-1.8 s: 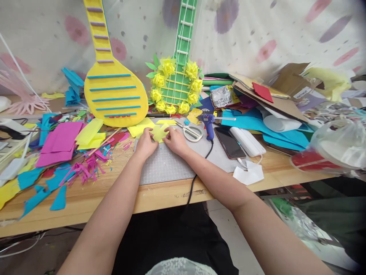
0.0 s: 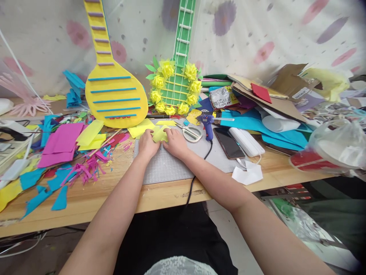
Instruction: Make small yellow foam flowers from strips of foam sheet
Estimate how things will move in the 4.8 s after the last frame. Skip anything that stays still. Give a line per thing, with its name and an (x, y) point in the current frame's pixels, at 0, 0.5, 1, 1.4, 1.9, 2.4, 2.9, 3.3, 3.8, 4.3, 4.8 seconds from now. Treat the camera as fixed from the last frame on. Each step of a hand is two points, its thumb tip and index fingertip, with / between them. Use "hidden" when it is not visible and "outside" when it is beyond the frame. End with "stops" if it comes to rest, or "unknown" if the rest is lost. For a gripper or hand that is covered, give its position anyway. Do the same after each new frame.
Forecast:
left hand: (160, 141)/(153, 132) (157, 142)/(151, 134) (157, 142)/(151, 134) (156, 139)/(154, 132) (154, 140)/(158, 132) (155, 143)/(161, 133) (155, 140)/(159, 128) (155, 143)/(159, 126) (161, 139)/(161, 128) stops
right hand: (164, 141)/(164, 132) (163, 141)/(165, 132) (169, 140)/(168, 132) (171, 139)/(165, 133) (173, 140)/(166, 133) (173, 140)/(167, 132) (163, 145)/(160, 135) (164, 142)/(160, 135) (169, 139)/(165, 130) (166, 141)/(163, 132) (166, 140)/(163, 133)

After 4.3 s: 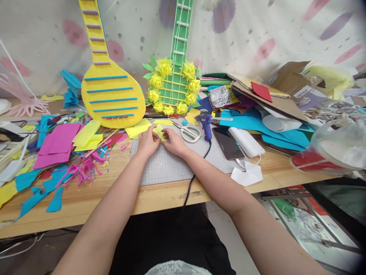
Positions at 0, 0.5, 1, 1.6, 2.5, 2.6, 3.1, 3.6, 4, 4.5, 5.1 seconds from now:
left hand: (159, 139)/(158, 127) (159, 139)/(160, 127) (160, 139)/(161, 128) (156, 141)/(160, 128) (152, 142)/(159, 128) (150, 141)/(156, 126) (147, 139)/(152, 128) (149, 143)/(154, 126) (139, 138)/(141, 121) (153, 142)/(155, 128) (156, 141)/(159, 131)
right hand: (164, 141)/(161, 133) (164, 140)/(161, 133) (168, 140)/(161, 132) (166, 141)/(160, 134) (167, 141)/(160, 133) (168, 140)/(162, 131) (168, 143)/(159, 136) (167, 142)/(160, 134) (164, 145)/(157, 140) (170, 145)/(161, 132) (169, 140)/(161, 131)

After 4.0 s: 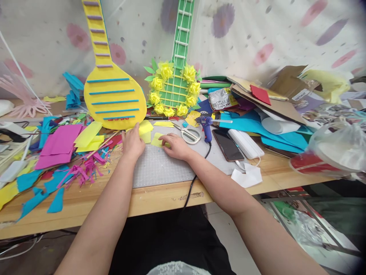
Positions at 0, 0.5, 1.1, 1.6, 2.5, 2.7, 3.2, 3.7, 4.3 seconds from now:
small stack of yellow sheets: (142, 131) (135, 133) stops
left hand: (140, 139)/(142, 123) (154, 143)/(155, 130) (157, 142)/(160, 133) (154, 142)/(158, 132) (153, 143)/(155, 130) (155, 143)/(157, 131) (154, 144)/(156, 130) stops
right hand: (165, 146)/(158, 141) (170, 147)/(162, 134) (169, 141)/(162, 133) (166, 144)/(159, 136) (167, 142)/(157, 136) (167, 142)/(157, 135) (162, 145)/(156, 137) (163, 142)/(160, 134) (164, 142)/(160, 135)

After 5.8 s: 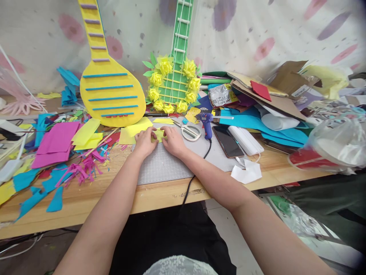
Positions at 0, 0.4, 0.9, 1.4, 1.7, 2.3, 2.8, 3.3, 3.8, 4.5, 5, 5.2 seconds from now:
left hand: (157, 141)/(157, 131) (157, 139)/(158, 130) (148, 143)/(157, 129) (154, 139)/(157, 129) (157, 141)/(164, 131) (163, 139)/(162, 130) stops
right hand: (165, 138)/(160, 131) (163, 140)/(159, 133) (164, 140)/(159, 133) (171, 134)/(169, 125) (172, 138)/(167, 130) (171, 140)/(167, 131) (170, 139)/(166, 132) (168, 140)/(165, 134) (168, 140)/(164, 135) (170, 138)/(164, 132) stops

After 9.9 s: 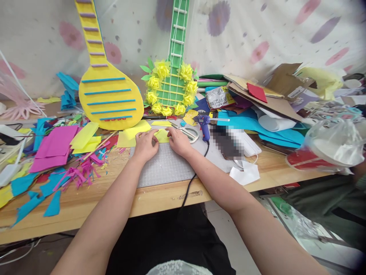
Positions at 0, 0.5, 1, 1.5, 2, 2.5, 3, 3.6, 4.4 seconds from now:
left hand: (155, 142)/(158, 131) (152, 143)/(155, 129) (155, 142)/(157, 131) (156, 139)/(155, 132) (155, 139)/(153, 131) (155, 139)/(154, 131) (156, 140)/(159, 140) (158, 140)/(159, 140) (155, 133)/(154, 125)

